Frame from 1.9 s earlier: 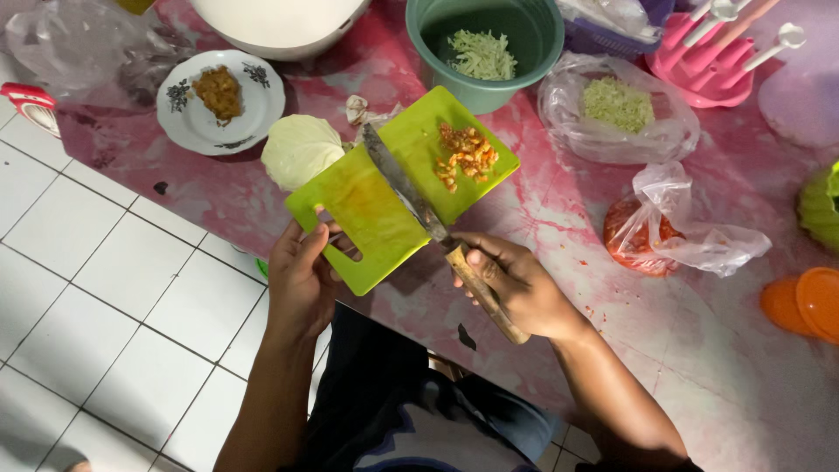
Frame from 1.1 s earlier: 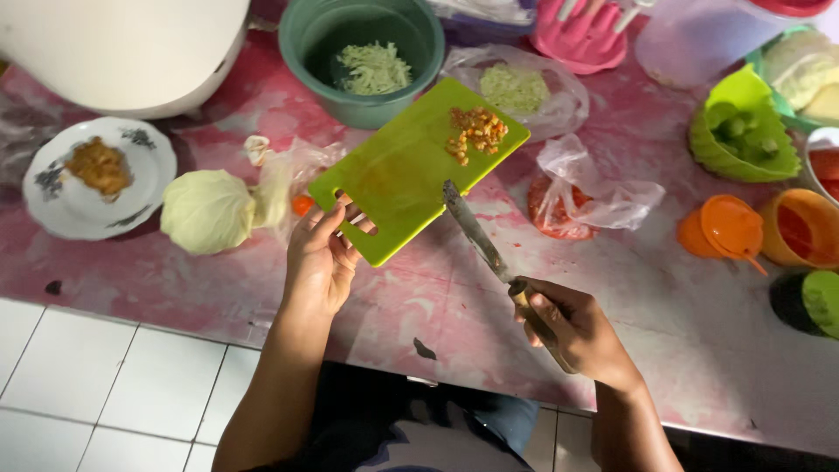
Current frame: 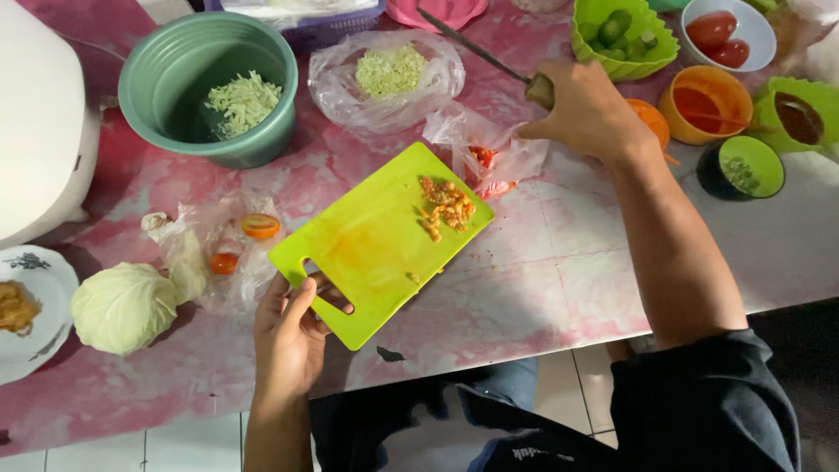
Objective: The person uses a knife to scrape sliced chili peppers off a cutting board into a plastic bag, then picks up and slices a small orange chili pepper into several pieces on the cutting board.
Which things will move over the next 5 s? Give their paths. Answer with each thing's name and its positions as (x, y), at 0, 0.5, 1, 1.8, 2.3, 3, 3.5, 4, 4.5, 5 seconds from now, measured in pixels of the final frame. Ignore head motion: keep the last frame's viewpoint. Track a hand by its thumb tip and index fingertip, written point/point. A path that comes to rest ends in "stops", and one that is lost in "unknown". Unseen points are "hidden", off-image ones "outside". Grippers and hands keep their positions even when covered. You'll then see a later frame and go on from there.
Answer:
lime green cutting board: (381, 244) (427, 235) (409, 211) (416, 209) (412, 209) (412, 213) (412, 219) stops
wooden-handled knife: (509, 71) (539, 71) (548, 132) (545, 150) (486, 253) (475, 248) (498, 227) (494, 226) (497, 207) (504, 188)
pile of sliced chili peppers: (446, 206) (490, 205) (471, 170) (472, 175) (468, 170) (467, 172) (467, 176) (465, 177) (465, 173) (476, 158)
left hand: (308, 283)/(313, 255) (347, 258)/(353, 236) (342, 236)/(345, 216) (370, 224)/(366, 208) (363, 230)/(361, 215) (353, 234)/(354, 224) (347, 238)/(355, 225) (358, 239)/(356, 232) (358, 249)/(355, 236) (359, 250)/(356, 231)
right hand: (520, 136)/(540, 95) (535, 117)/(553, 107) (538, 189)/(552, 162) (547, 193)/(559, 180) (518, 281)/(513, 263) (488, 276)/(490, 256) (514, 254)/(512, 234) (524, 244)/(522, 235) (523, 221)/(528, 219) (525, 203)/(536, 205)

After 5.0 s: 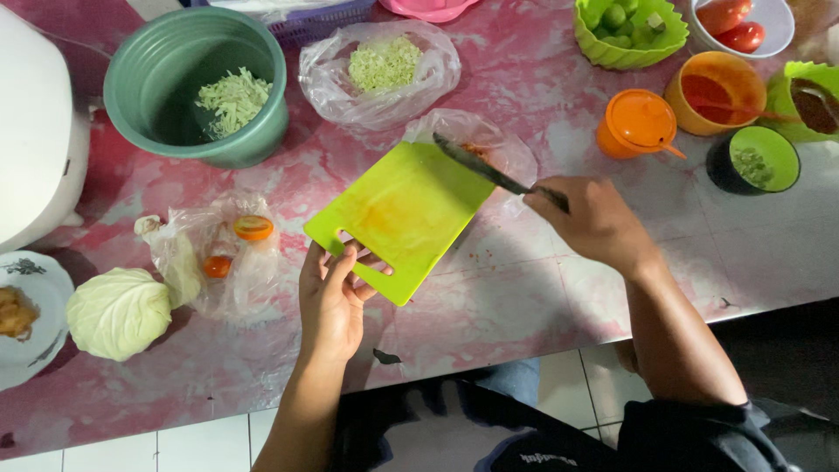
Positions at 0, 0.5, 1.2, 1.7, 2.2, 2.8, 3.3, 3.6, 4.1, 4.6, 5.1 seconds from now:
lime green cutting board: (401, 219) (406, 222) (398, 225) (408, 228) (416, 224) (411, 222) (401, 223) (391, 226) (349, 244) (340, 282) (378, 267)
wooden-handled knife: (505, 182) (503, 178) (496, 207) (503, 193) (478, 225) (540, 256) (526, 255) (552, 191) (546, 190) (511, 224) (514, 234)
left hand: (350, 250)/(347, 229) (352, 258)/(351, 235) (341, 259)/(338, 239) (346, 265)/(344, 241) (350, 257)/(351, 235) (338, 255)/(342, 236) (338, 263)/(337, 240) (334, 269)/(332, 250) (268, 285)/(274, 261) (258, 272)/(266, 262) (310, 246)/(317, 234)
right hand: (527, 198)/(539, 200) (522, 198)/(531, 196) (521, 227)/(527, 219) (525, 215)/(538, 215) (506, 241)/(502, 251) (567, 274)/(565, 291) (563, 276)/(558, 258) (580, 213)/(582, 209) (575, 218)/(574, 210) (533, 246)/(529, 239) (535, 258)/(532, 251)

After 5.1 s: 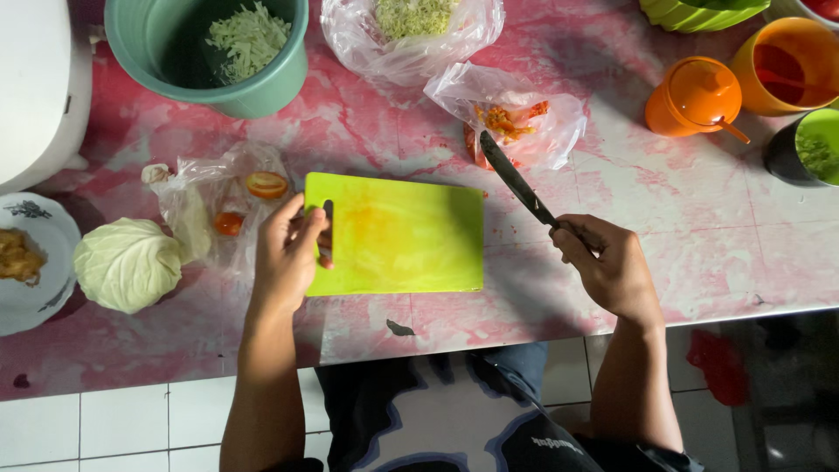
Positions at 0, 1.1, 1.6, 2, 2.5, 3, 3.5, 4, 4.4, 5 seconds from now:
lime green cutting board: (393, 236) (283, 231) (292, 245) (300, 240) (370, 241) (396, 241) stops
wooden-handled knife: (540, 210) (411, 205) (435, 227) (459, 217) (512, 245) (627, 151) (692, 51) (667, 39) (657, 85) (625, 88)
plastic bag of red chilies: (509, 118) (509, 118) (509, 118) (509, 118) (509, 118) (509, 118) (517, 118) (529, 94) (525, 105) (525, 102)
left hand: (323, 210)/(330, 198) (207, 229)/(215, 215) (223, 236)/(228, 214) (225, 233)/(231, 215) (309, 228)/(287, 194) (438, 100)/(414, 62) (472, 56)/(471, 53) (506, 41)/(483, 3) (496, 79)/(467, 73) (452, 62)/(460, 50)
right hand: (561, 237)/(557, 228) (404, 219)/(411, 176) (428, 245)/(439, 203) (449, 232)/(466, 191) (507, 275)/(514, 228) (570, 188)/(590, 173) (612, 96)/(631, 70) (602, 91)/(622, 65) (599, 166)/(636, 134) (585, 139)/(613, 123)

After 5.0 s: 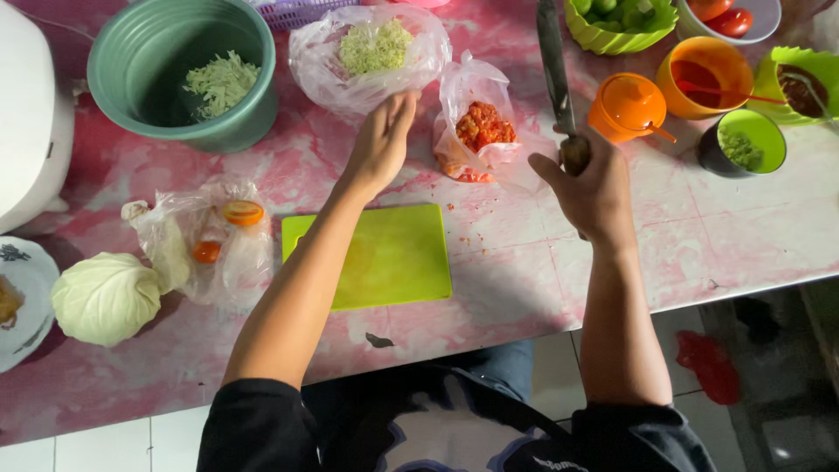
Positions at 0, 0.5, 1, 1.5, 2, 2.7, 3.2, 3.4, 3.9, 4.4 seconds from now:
lime green cutting board: (370, 258) (370, 258) (360, 252) (369, 243) (358, 252) (343, 251) (343, 251) (343, 251) (352, 251) (363, 248)
wooden-handled knife: (565, 118) (528, 195) (521, 236) (477, 200) (480, 176) (516, 228) (510, 241) (508, 249) (509, 264) (397, 256)
left hand: (413, 103)/(420, 93) (416, 153)/(428, 126) (433, 226)/(442, 197) (452, 244)/(451, 204) (436, 219)/(445, 188) (455, 245)/(469, 237) (459, 249)/(477, 233) (433, 252)/(439, 223) (395, 272)/(374, 216) (302, 251)/(286, 220)
right hand: (537, 163)/(560, 149) (502, 224)/(522, 214) (517, 264)/(528, 245) (496, 227)/(505, 219) (511, 211)/(513, 197) (529, 255)/(534, 231) (520, 268)/(527, 244) (516, 273)/(524, 255) (519, 288)/(527, 267) (406, 283)/(406, 259)

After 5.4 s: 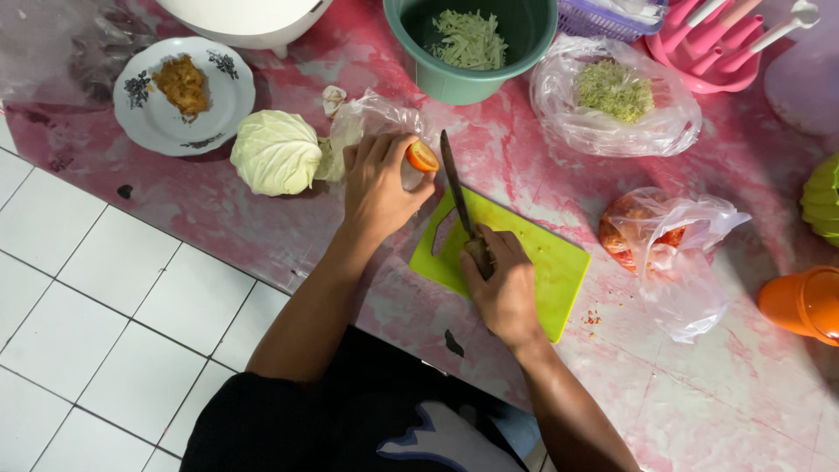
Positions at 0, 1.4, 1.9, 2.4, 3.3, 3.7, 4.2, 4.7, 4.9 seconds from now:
wooden-handled knife: (465, 220) (556, 296) (535, 294) (546, 286) (518, 280) (516, 275) (513, 273) (507, 281) (504, 299)
cut orange tomato-like piece: (421, 156) (511, 232) (508, 234) (519, 238) (526, 242) (525, 244) (524, 246) (527, 239) (520, 226)
left hand: (430, 174)/(415, 138) (498, 246)/(521, 224) (506, 245)/(522, 224) (504, 245)/(520, 221) (513, 254)/(526, 221) (510, 257)/(524, 225) (510, 255)/(521, 227) (512, 252)/(527, 220) (510, 240)/(523, 209)
right hand: (464, 256)/(479, 224) (540, 321)/(559, 310) (523, 308)/(535, 304) (523, 316)/(552, 288) (497, 311)/(529, 278) (488, 312)/(518, 278) (486, 307)/(513, 275) (485, 307)/(514, 271) (486, 322)/(510, 284)

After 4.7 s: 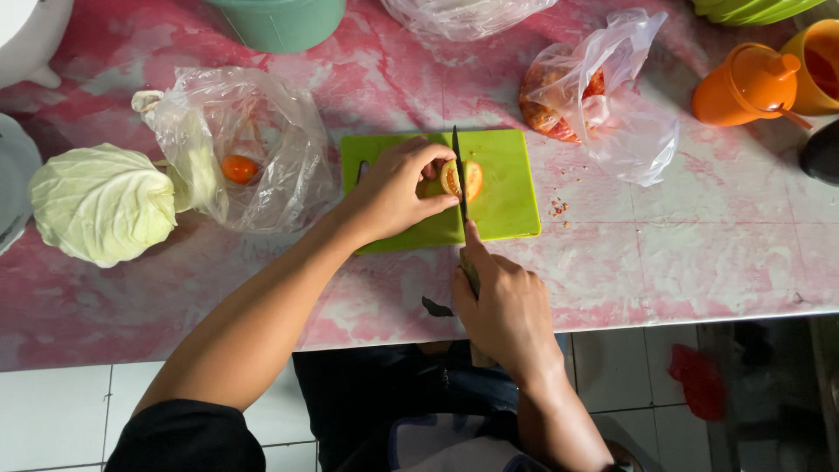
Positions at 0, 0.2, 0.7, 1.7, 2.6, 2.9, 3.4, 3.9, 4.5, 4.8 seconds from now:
wooden-handled knife: (465, 236) (473, 258) (498, 261) (498, 256) (482, 238) (472, 239) stops
cut orange tomato-like piece: (459, 180) (445, 170) (423, 157) (452, 207) (455, 201) stops
left hand: (453, 203)/(451, 161) (445, 190)/(443, 151) (420, 169)/(423, 145) (456, 202)/(461, 191) (456, 231)/(446, 181) (449, 224)/(443, 191) (447, 221)/(439, 191) (446, 221)/(441, 191) (451, 221)/(443, 180) (448, 220)/(443, 190)
right hand: (458, 275)/(467, 223) (468, 292)/(472, 239) (489, 289)/(502, 238) (491, 293)/(507, 242) (475, 290)/(487, 238) (466, 290)/(472, 244) (468, 287)/(470, 245) (466, 289)/(470, 246) (471, 293)/(475, 250) (475, 290)/(478, 247)

